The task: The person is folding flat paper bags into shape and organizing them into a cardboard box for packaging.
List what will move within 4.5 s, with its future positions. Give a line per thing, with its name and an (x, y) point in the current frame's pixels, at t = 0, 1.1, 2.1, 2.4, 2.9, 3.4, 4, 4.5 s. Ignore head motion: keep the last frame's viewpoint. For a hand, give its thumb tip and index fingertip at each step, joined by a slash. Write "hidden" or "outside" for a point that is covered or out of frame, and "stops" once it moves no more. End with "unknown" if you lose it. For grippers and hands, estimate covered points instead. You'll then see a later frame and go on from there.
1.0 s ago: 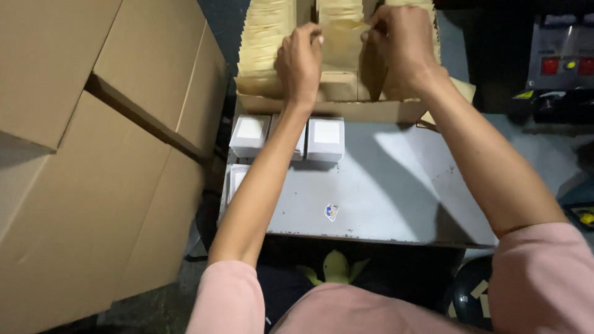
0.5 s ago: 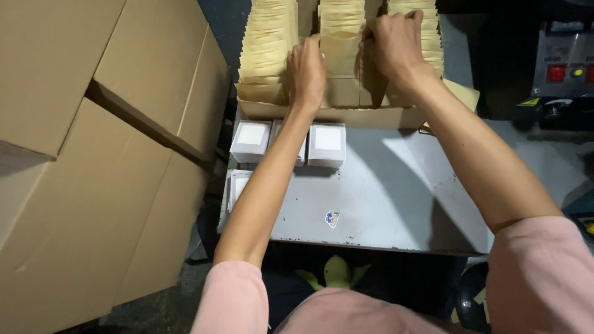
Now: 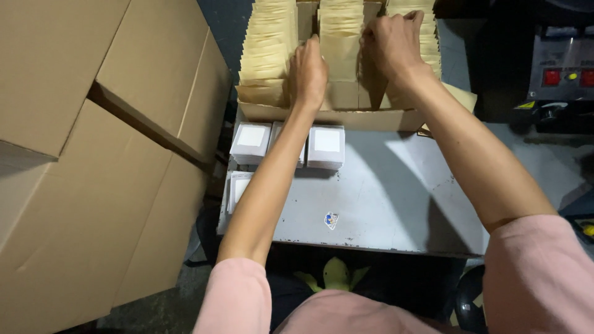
tan paper bag: (340, 58) (328, 74) stops
tan paper bag: (460, 100) (451, 107) (476, 108) (446, 134) (329, 190) (330, 191) (334, 195) (335, 196)
left hand: (308, 62)/(320, 52) (320, 177)/(319, 167) (309, 192)/(311, 183) (312, 194)/(310, 179) (306, 188)/(306, 185) (303, 188)/(303, 183) (306, 195)/(294, 172) (305, 190)/(305, 182)
right hand: (371, 35)/(375, 48) (434, 137)/(436, 126) (486, 120)/(490, 121) (474, 148)/(481, 145) (352, 188)/(351, 185) (344, 198)/(351, 185) (358, 191)/(354, 182) (357, 188)/(362, 175)

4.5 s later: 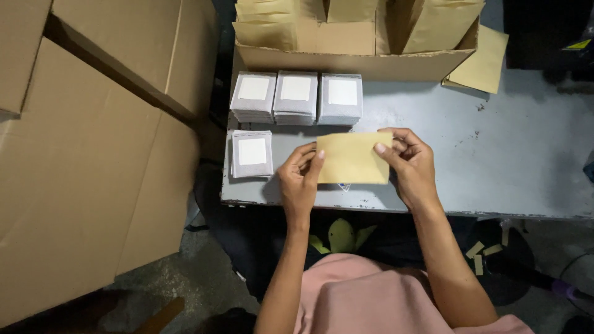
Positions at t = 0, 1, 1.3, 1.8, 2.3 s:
tan paper bag: (354, 159) (343, 154) (342, 151) (344, 155) (344, 156)
left hand: (322, 152)/(321, 144) (313, 151)/(314, 159) (309, 147)/(311, 153) stops
right hand: (379, 149)/(384, 134) (371, 156)/(374, 154) (367, 155)/(373, 144) (368, 159)/(385, 150) (366, 165)/(377, 151)

